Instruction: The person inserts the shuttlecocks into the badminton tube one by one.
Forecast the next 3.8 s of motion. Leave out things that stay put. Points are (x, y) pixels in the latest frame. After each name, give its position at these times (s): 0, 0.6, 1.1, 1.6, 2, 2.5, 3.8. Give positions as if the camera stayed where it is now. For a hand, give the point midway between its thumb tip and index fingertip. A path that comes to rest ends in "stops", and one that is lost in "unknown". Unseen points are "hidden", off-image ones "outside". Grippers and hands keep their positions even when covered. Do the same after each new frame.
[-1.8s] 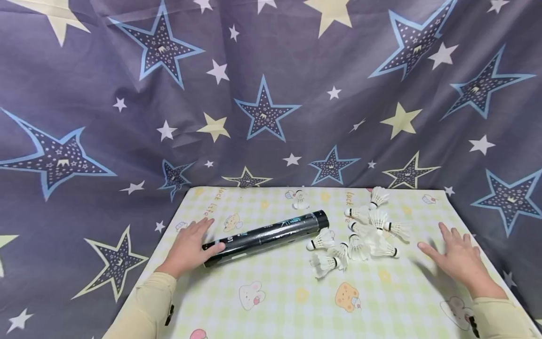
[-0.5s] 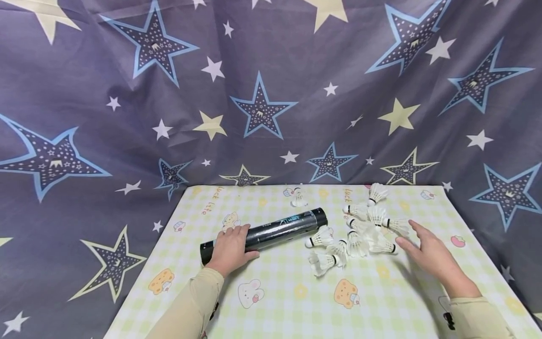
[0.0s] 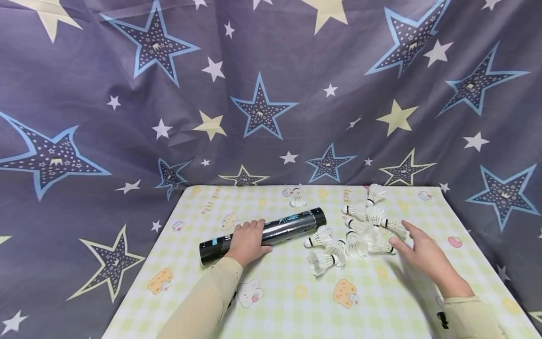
black badminton tube: (263, 234) (258, 224) (257, 227) stops
white feather shuttlecock: (381, 245) (381, 245) (381, 245) (381, 241) (395, 239) (394, 220) (327, 228)
left hand: (261, 234) (248, 223) (247, 226) (246, 227) (246, 228) (248, 228) (252, 228)
right hand: (388, 229) (375, 233) (365, 242) (379, 243) (395, 240) (394, 218) (321, 230)

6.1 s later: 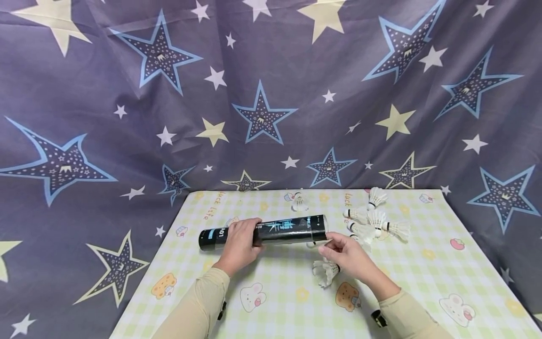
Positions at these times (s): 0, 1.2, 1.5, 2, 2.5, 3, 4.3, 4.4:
white feather shuttlecock: (362, 245) (362, 245) (356, 246) (357, 246) (362, 246) (362, 242) (340, 234) (338, 234)
right hand: (313, 245) (358, 237) (352, 239) (351, 241) (358, 240) (361, 236) (340, 226) (338, 227)

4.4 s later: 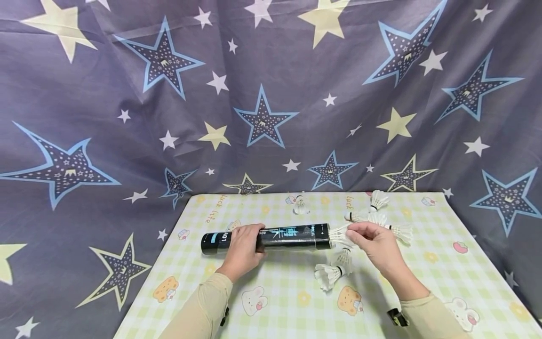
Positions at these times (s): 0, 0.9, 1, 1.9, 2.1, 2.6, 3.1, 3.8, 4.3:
right hand: (339, 230) (324, 234) (323, 235) (316, 241) (311, 245) (310, 244) (338, 236) (338, 251) (347, 247)

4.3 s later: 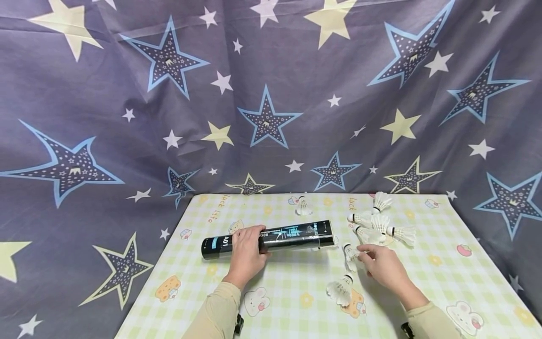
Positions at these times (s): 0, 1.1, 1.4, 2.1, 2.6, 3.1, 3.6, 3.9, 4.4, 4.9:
white feather shuttlecock: (351, 256) (338, 233) (336, 233) (334, 233) (335, 234) hidden hidden hidden hidden hidden
white feather shuttlecock: (341, 290) (341, 290) (341, 290) (341, 290) (358, 270) (351, 251) (353, 249) (352, 231) (347, 234) (337, 229)
right hand: (350, 249) (335, 228) (331, 230) (333, 272) (347, 256) (351, 243) (342, 240) (350, 230) (344, 233) (333, 229)

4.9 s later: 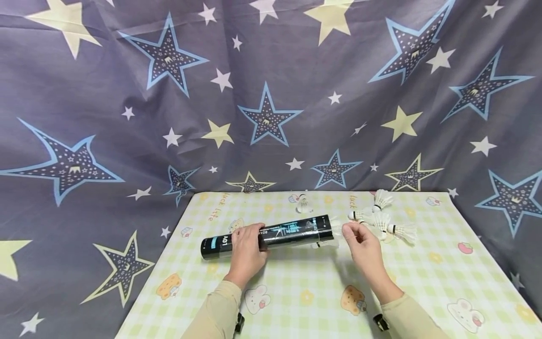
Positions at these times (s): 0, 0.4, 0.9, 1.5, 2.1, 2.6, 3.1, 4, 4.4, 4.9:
white feather shuttlecock: (368, 233) (368, 233) (368, 233) (367, 231) (363, 225) (343, 233) (338, 233) hidden hidden hidden
right hand: (333, 227) (317, 239) (317, 242) (357, 229) (360, 224) (339, 226) (331, 229) (316, 247) (318, 244) (376, 226)

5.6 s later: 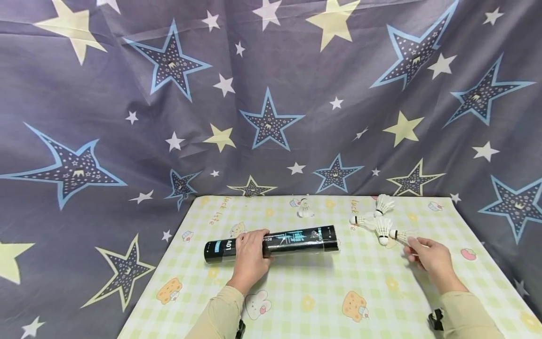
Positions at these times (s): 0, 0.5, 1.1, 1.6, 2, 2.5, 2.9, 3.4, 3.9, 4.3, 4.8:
white feather shuttlecock: (403, 237) (406, 241) (384, 230) (348, 235) (340, 239) (341, 241) hidden hidden hidden hidden hidden
white feather shuttlecock: (383, 229) (383, 229) (383, 229) (383, 229) (383, 229) (383, 229) (383, 229) (383, 229) (383, 229) (384, 230) (387, 240)
right hand: (404, 237) (408, 238) (385, 228) (345, 235) (330, 241) (323, 247) (318, 252) (322, 252) (377, 222) (373, 220) (385, 237)

